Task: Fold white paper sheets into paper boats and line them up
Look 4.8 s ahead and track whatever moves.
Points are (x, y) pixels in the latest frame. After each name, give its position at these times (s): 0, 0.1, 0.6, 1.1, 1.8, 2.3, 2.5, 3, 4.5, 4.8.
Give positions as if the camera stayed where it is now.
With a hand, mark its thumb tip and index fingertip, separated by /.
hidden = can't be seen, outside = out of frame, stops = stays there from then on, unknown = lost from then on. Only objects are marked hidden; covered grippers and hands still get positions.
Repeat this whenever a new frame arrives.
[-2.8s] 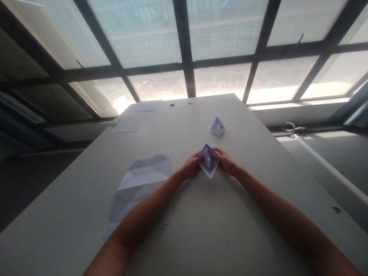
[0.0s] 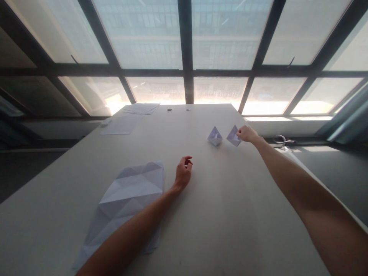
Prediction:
creased white paper sheet: (130, 201) (130, 201) (130, 201) (130, 201) (130, 201) (130, 201) (134, 205) (178, 186) (207, 189) (207, 189)
left hand: (190, 164)/(192, 159) (190, 164)/(192, 159) (190, 165)/(192, 159) (190, 164)/(192, 159) (169, 162)/(173, 159) (150, 185)/(154, 178) (148, 183)/(150, 175) (162, 166)/(167, 160) (203, 175)/(203, 163) (198, 171)/(195, 160)
right hand: (237, 135)/(239, 137) (235, 134)/(237, 136) (234, 135)/(235, 135) (234, 128)/(237, 132) (186, 167)/(184, 171) (163, 181)/(158, 180) (159, 184)/(155, 183) (198, 159)/(197, 159) (202, 165)/(203, 157) (214, 165)/(216, 155)

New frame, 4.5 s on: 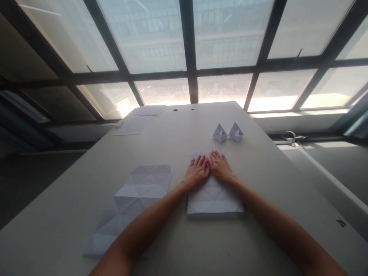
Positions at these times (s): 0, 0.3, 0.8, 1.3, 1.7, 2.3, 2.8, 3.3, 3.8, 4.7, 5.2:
left hand: (209, 170)/(209, 158) (205, 166)/(201, 156) (207, 166)/(209, 157) (209, 168)/(209, 159) (206, 166)/(203, 156) (206, 166)/(204, 156) (208, 168)/(206, 156) (210, 170)/(209, 159) stops
right hand: (208, 161)/(209, 154) (219, 160)/(221, 151) (223, 160)/(221, 150) (217, 164)/(217, 155) (221, 161)/(222, 152) (213, 168)/(211, 158) unknown

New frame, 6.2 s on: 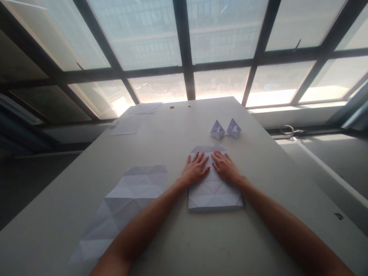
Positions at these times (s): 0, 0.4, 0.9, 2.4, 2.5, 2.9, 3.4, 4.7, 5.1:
creased white paper sheet: (214, 177) (214, 177) (215, 177) (208, 158) (208, 157) (210, 159) (211, 164) (212, 168) (212, 167)
left hand: (209, 168)/(209, 157) (212, 177)/(212, 158) (211, 175)/(210, 158) (189, 150)/(189, 147) (191, 151)/(185, 143) (193, 157)/(193, 151) (209, 169)/(207, 156) stops
right hand: (214, 164)/(211, 155) (213, 163)/(211, 155) (215, 174)/(211, 157) (221, 153)/(221, 152) (222, 153)/(221, 151) (224, 154)/(223, 149) (221, 158)/(222, 145) (215, 162)/(216, 152) (216, 161)/(217, 152)

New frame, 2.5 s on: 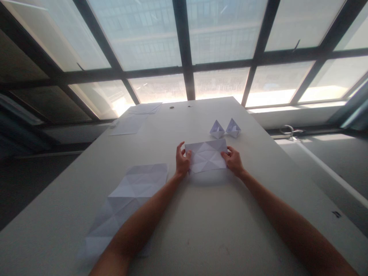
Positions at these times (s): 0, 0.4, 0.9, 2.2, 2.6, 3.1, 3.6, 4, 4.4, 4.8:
creased white paper sheet: (207, 157) (209, 158) (211, 163) (211, 167) stops
left hand: (190, 150)/(185, 143) (193, 156)/(193, 151) (209, 169)/(207, 156) stops
right hand: (221, 153)/(221, 150) (224, 154)/(222, 148) (221, 157)/(221, 145) (214, 162)/(215, 152) (215, 161)/(216, 152) (217, 159)/(219, 151) (219, 158)/(218, 149) (226, 150)/(222, 144) (224, 150)/(216, 156) (221, 152)/(214, 159)

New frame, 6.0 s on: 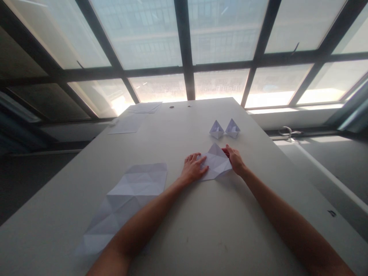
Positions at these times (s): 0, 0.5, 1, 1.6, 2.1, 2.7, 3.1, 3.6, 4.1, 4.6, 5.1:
creased white paper sheet: (212, 164) (201, 174) (207, 171) stops
left hand: (207, 167)/(206, 157) (188, 153)/(191, 147) (207, 166)/(213, 160) (213, 178)/(211, 157) (214, 179)/(211, 157) (213, 179)/(211, 157) (213, 175)/(210, 156) (213, 175)/(211, 157) (203, 162)/(201, 153) stops
right hand: (226, 145)/(218, 152) (205, 169)/(202, 161) (207, 165)/(209, 153) (212, 176)/(209, 155) (211, 171)/(209, 156) (215, 163)/(213, 153) (211, 167)/(208, 155) (209, 167)/(210, 154) stops

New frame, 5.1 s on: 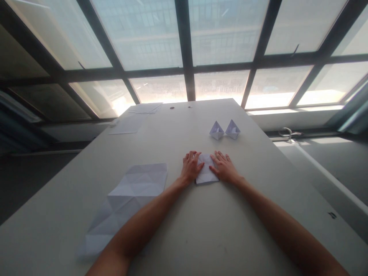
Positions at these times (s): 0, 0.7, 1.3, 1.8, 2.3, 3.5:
creased white paper sheet: (206, 169) (207, 170) (210, 168) (213, 164) (212, 168) (211, 169)
left hand: (202, 162)/(202, 153) (198, 154)/(198, 147) (205, 164)/(208, 160) (207, 167)/(210, 158) (209, 171)/(212, 160) (212, 172)/(208, 157)

